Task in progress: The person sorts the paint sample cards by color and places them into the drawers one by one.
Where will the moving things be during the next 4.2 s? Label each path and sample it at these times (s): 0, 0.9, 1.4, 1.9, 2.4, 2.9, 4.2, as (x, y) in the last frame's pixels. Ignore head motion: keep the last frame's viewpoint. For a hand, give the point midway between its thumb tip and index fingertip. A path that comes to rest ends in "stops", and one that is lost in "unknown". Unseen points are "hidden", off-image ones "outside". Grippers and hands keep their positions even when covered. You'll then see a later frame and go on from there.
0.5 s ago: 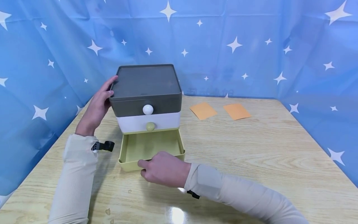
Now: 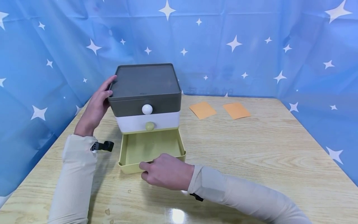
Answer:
orange paint sample card: (202, 110) (202, 110) (202, 110) (201, 109) (199, 111) (199, 117) (195, 139)
right hand: (160, 173) (190, 119) (204, 110) (206, 112) (205, 115) (206, 121) (203, 144)

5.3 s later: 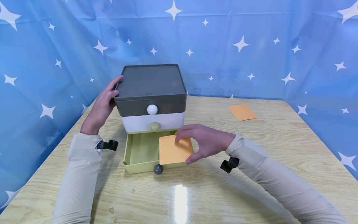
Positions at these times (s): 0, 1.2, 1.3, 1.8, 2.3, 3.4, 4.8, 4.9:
orange paint sample card: (176, 149) (160, 144) stops
orange paint sample card: (242, 112) (242, 112) (242, 112) (242, 112) (242, 112) (240, 113) (227, 118) (225, 120)
right hand: (186, 154) (178, 146) (178, 146) (190, 140) (220, 120) (245, 112) (228, 120) (225, 122)

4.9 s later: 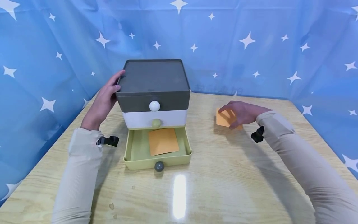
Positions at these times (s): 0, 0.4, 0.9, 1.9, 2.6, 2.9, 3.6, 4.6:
orange paint sample card: (229, 119) (219, 129) (211, 138) (177, 146) (171, 145) (172, 145) (168, 147) (168, 147)
right hand: (229, 121) (221, 133) (212, 142) (181, 151) (174, 149) (174, 149) (174, 149) (165, 171)

